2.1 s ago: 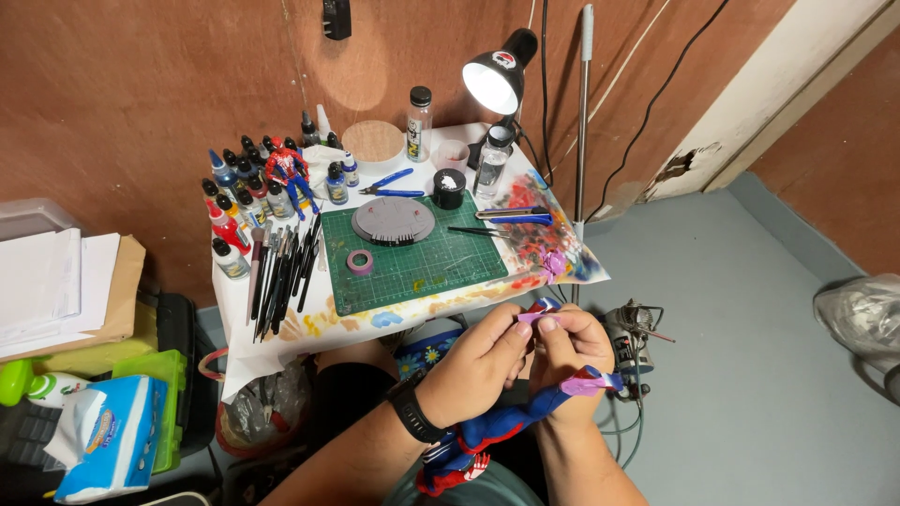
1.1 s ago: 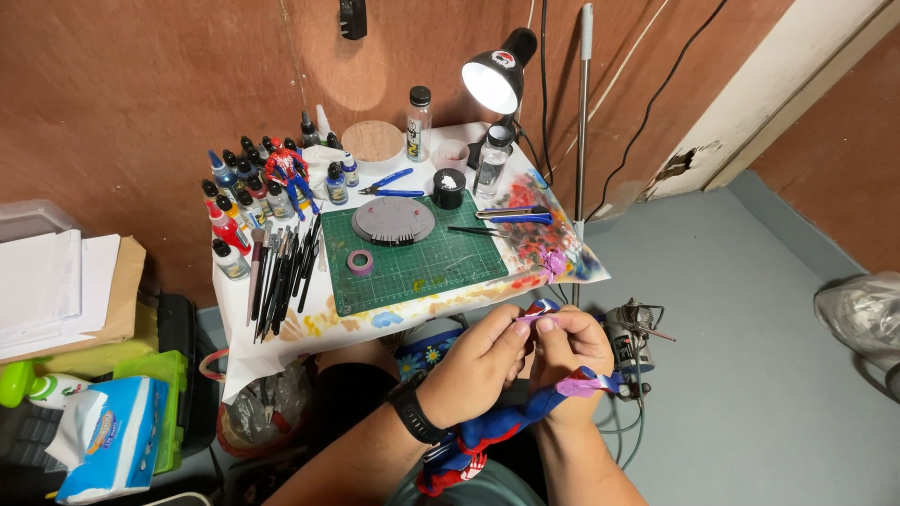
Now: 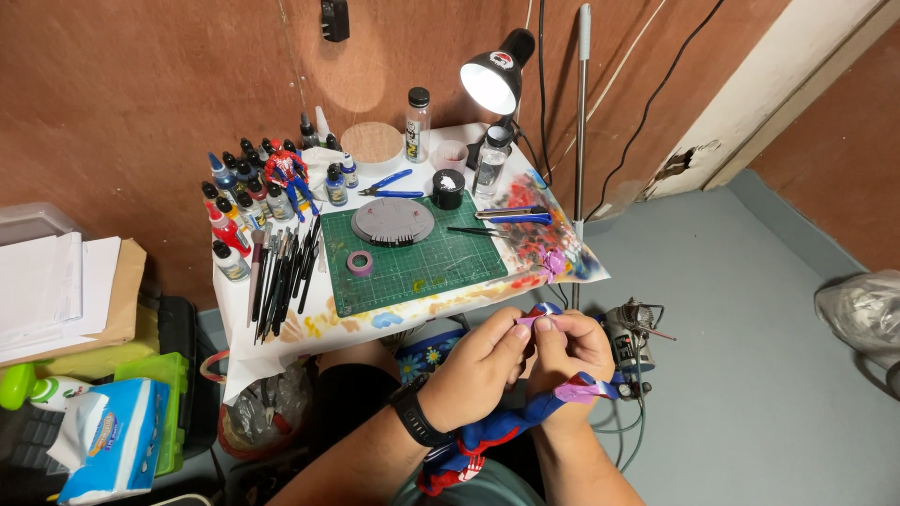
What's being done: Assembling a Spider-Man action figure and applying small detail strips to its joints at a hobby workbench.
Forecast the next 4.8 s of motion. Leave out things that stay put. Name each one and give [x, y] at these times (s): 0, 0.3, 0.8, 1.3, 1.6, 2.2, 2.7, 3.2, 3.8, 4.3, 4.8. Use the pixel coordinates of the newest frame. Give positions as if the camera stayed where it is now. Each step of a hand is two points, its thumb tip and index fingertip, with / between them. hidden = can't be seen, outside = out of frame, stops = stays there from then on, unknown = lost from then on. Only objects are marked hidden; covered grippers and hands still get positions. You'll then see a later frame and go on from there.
large Spider-Man action figure: [480, 434] [482, 437] [485, 430] [485, 427] [484, 428] [487, 432] [485, 434] [482, 429] [477, 416] [471, 423] [426, 392]
purple tape strip: [530, 320] [532, 326] [538, 322] [540, 324] [538, 327] [542, 336] [543, 334] [542, 334] [530, 326] [534, 333] hidden
left hand: [525, 327]/[517, 353] [530, 332]/[520, 356] [532, 326]/[521, 353] [536, 327]/[523, 354] [532, 326]/[520, 352] [538, 338]/[529, 363] [538, 337]/[536, 365] [533, 326]/[536, 358] [522, 318]/[519, 348] [525, 349]/[520, 357] [518, 405]/[516, 401]
right hand: [545, 321]/[548, 332] [548, 324]/[555, 332] [546, 323]/[558, 327] [558, 325]/[552, 326] [555, 327]/[553, 326] [557, 336]/[563, 333] [553, 331]/[559, 323] [564, 326]/[579, 304] [549, 321]/[578, 291] [540, 333]/[567, 281] [586, 352]/[592, 311]

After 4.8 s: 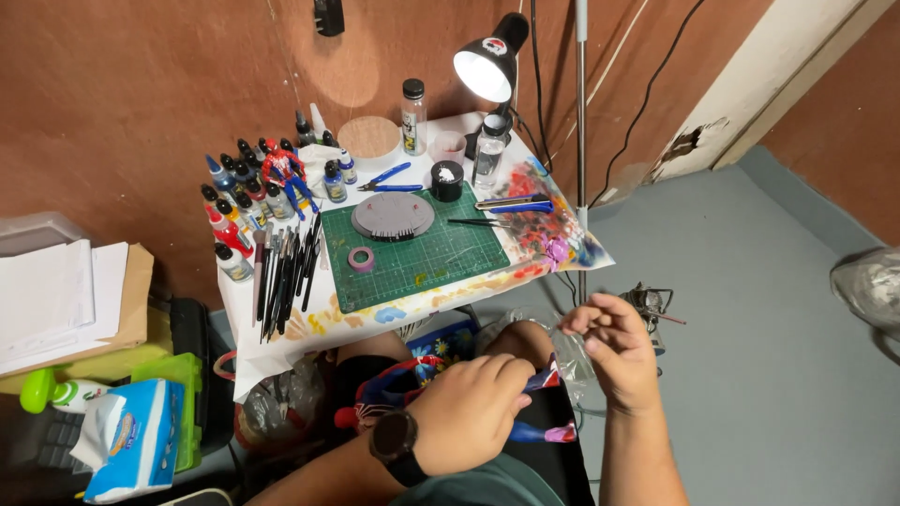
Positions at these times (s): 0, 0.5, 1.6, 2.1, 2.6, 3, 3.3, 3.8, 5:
large Spider-Man action figure: [429, 387] [442, 395] [433, 401] [433, 401] [433, 401] [433, 401] [433, 401] [452, 410] [477, 370]
purple masking tape roll: [361, 259] [361, 259] [359, 266] [378, 285] [402, 298] [369, 273] [354, 262] stops
purple tape strip: hidden hidden hidden [432, 295] [416, 296] [522, 290] [580, 326] [595, 356] [545, 343]
left hand: [521, 397]/[518, 394] [507, 401]/[512, 390] [372, 274]/[362, 272] [385, 276]/[373, 287] [405, 288]/[390, 299] [371, 265]/[356, 264] [438, 302]/[440, 303] [511, 384]/[496, 397] [477, 320]/[476, 313]
right hand: [589, 342]/[593, 300] [533, 324]/[529, 293] [378, 257]/[377, 256] [448, 271]/[457, 268] [414, 294]/[419, 295] [522, 292]/[518, 282] [577, 333]/[580, 313] [604, 364]/[603, 363] [556, 343]/[559, 339]

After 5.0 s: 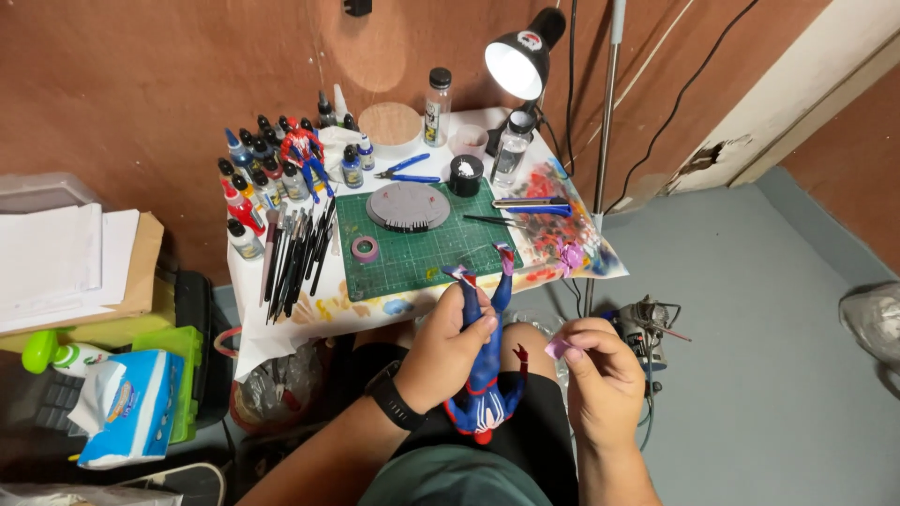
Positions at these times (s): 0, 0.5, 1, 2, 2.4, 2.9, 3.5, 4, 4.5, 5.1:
large Spider-Man action figure: [484, 368] [516, 363] [522, 369] [511, 383] [511, 377] [516, 383] [510, 375] [495, 356] stops
purple tape strip: [557, 347] [541, 337] [565, 338] [549, 349] [544, 345] [526, 341] [536, 341] [490, 333] [478, 336] [478, 337]
left hand: [488, 317]/[488, 311] [505, 335]/[512, 328] [516, 351]/[522, 334] [505, 334]/[510, 332] [504, 336]/[505, 328] [518, 344]/[517, 342] [501, 343]/[508, 332] [482, 350]/[507, 323] [474, 341]/[507, 314] [475, 342]/[509, 321]
right hand: [569, 349]/[572, 344] [551, 356]/[561, 341] [531, 398]/[579, 355] [550, 350]/[564, 326] [546, 347]/[556, 344] [535, 348]/[550, 348] [548, 346]/[557, 348] [500, 340]/[511, 346] [491, 341]/[501, 352] [491, 341]/[503, 353]

